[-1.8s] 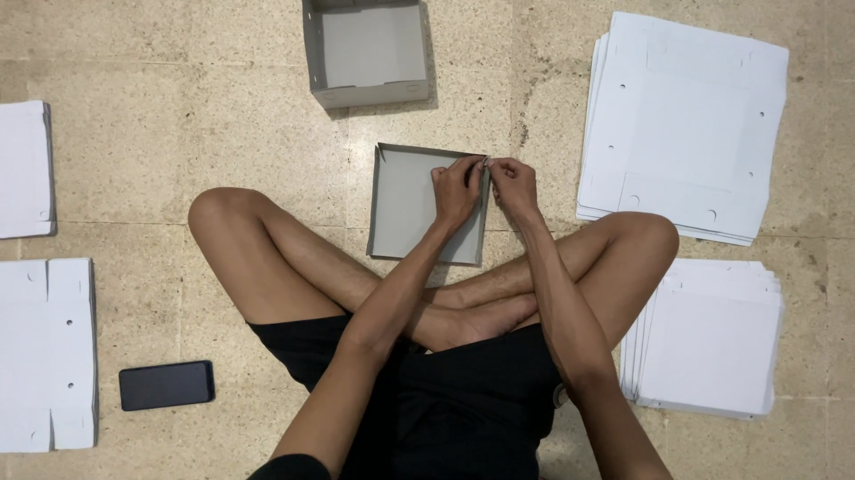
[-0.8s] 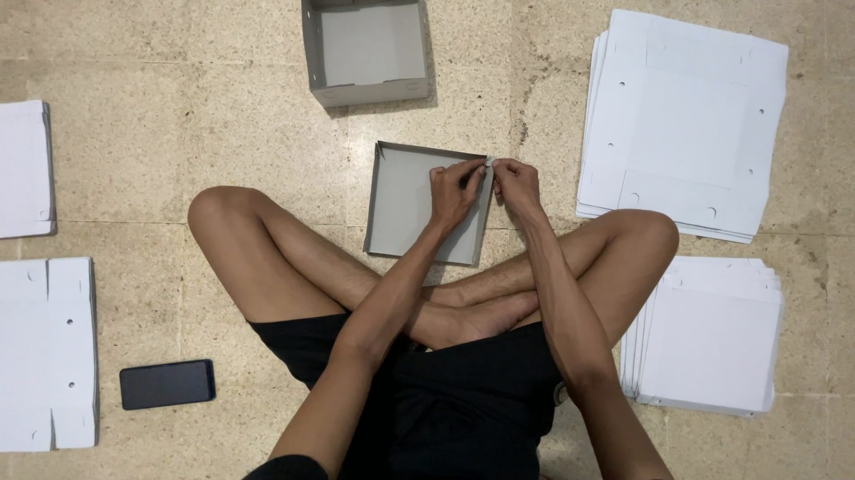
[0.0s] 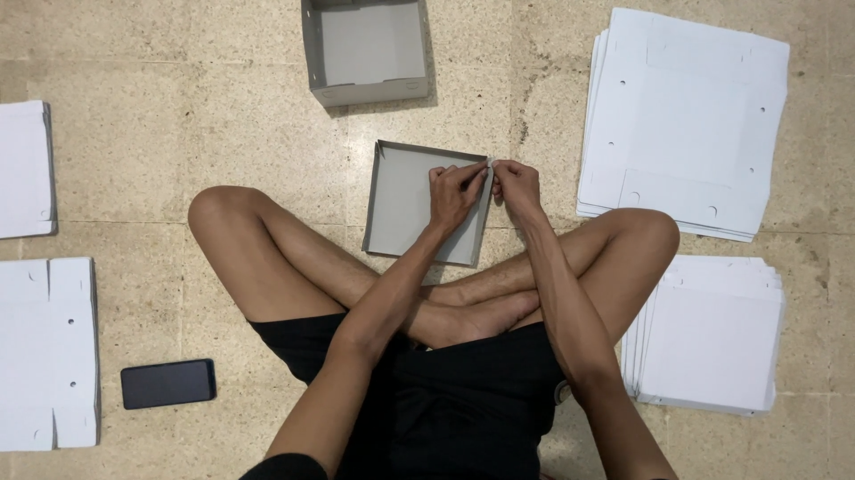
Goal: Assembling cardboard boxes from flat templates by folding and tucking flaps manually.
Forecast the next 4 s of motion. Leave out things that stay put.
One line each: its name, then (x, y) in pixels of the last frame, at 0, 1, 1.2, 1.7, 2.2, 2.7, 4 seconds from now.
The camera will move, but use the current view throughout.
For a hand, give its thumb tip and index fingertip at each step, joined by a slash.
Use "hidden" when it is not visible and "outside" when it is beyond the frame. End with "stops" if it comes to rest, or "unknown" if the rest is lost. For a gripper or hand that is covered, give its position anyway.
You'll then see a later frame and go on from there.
left hand: (485, 174)/(488, 165) (481, 172)/(486, 162) (478, 174)/(483, 164) (466, 177)/(474, 163) (462, 179)/(471, 162) (462, 179)/(469, 163) (458, 178)/(465, 172)
right hand: (494, 166)/(488, 169) (490, 166)/(485, 167) (486, 165)/(483, 164) (479, 165)/(480, 169) (478, 167)/(479, 172) (477, 169)/(478, 173) (468, 173)/(482, 161)

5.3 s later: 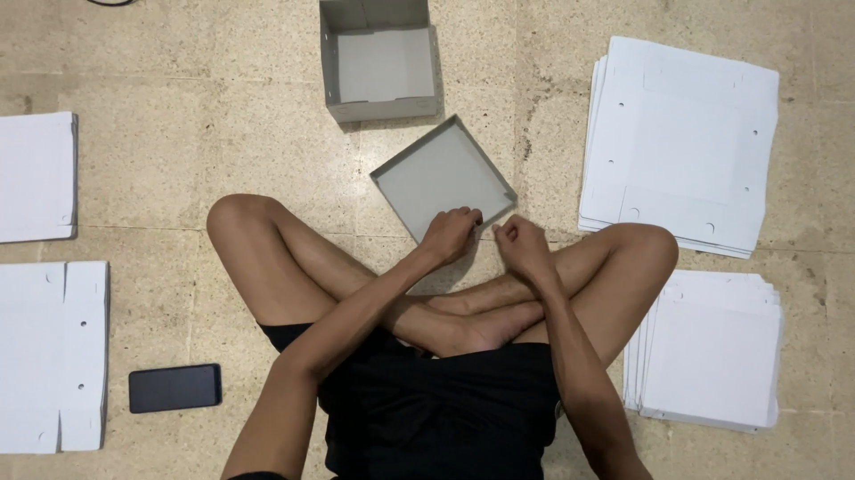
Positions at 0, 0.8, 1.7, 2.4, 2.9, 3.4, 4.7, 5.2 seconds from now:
left hand: (470, 234)/(476, 223) (395, 227)/(385, 241) (399, 233)/(388, 235) (401, 233)/(388, 235) (401, 232)/(389, 233) (400, 232)/(389, 233) (493, 247)/(487, 242) (497, 244)/(494, 238)

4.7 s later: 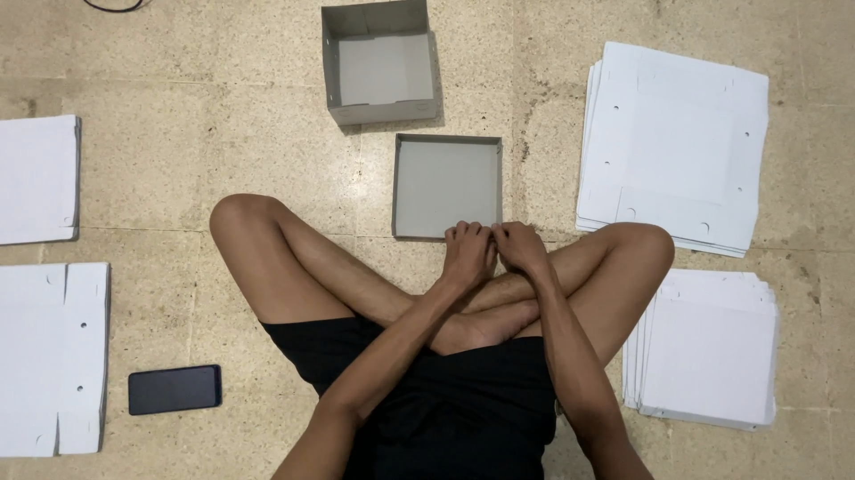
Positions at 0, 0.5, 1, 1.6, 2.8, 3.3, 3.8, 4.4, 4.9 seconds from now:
shallow gray cardboard box lid: (448, 188) (451, 186) (447, 180) (442, 171) (438, 171) (438, 176) stops
left hand: (494, 245)/(488, 241) (498, 243)/(495, 237) (497, 231)/(491, 231) (488, 223)/(487, 222) (483, 220)/(486, 216) (485, 223)/(488, 220) (484, 224)/(489, 220) (485, 227)/(489, 221) (481, 234)/(483, 220)
right hand: (494, 226)/(500, 247) (504, 219)/(503, 245) (504, 220)/(501, 234) (499, 217)/(495, 224) (494, 214)/(491, 219) (494, 214)/(491, 222) (495, 216)/(491, 225) (494, 221)/(490, 227) (490, 225)/(493, 235)

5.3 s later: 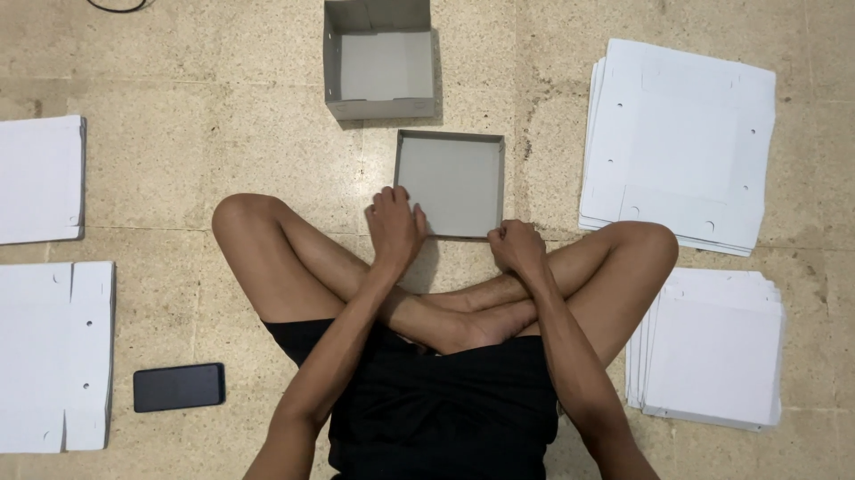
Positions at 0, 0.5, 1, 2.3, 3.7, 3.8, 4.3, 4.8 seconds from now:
left hand: (418, 209)/(411, 203) (396, 235)/(385, 244) (399, 236)/(386, 240) stops

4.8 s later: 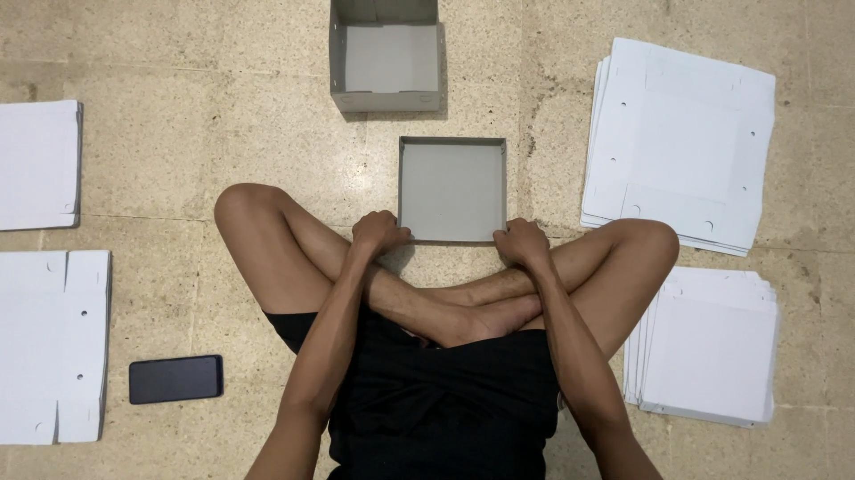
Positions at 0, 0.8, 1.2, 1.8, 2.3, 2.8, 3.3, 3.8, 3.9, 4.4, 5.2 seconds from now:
left hand: (405, 233)/(392, 231) (405, 239)/(388, 243) (404, 178)/(389, 183) (402, 157)/(399, 160) (403, 157)/(401, 161) (402, 159)/(401, 164) (401, 161)/(400, 166) (401, 161)/(400, 166) (401, 160)/(400, 165) (400, 161)/(400, 165) (406, 154)/(398, 158)
right hand: (501, 234)/(507, 243) (498, 237)/(508, 247) (500, 190)/(514, 199) (498, 156)/(501, 160) (499, 157)/(500, 163) (498, 156)/(498, 162) (499, 157)/(498, 165) (496, 158)/(498, 163) (497, 158)/(498, 164) (499, 158)/(498, 164) (497, 157)/(505, 159)

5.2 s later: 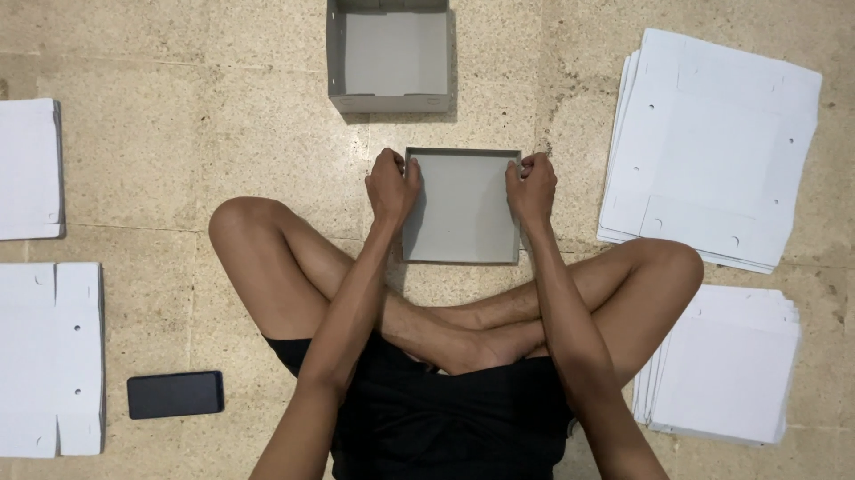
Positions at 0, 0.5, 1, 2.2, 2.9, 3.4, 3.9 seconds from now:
left hand: (412, 162)/(403, 166) (408, 246)/(392, 265) (409, 263)/(393, 267) (404, 229)/(395, 230) (412, 222)/(411, 218) (412, 216)/(408, 215) (412, 215)/(405, 211)
right hand: (513, 165)/(522, 167) (510, 253)/(525, 270) (516, 268)/(524, 280) (526, 244)/(536, 240) (516, 233)/(515, 230) stops

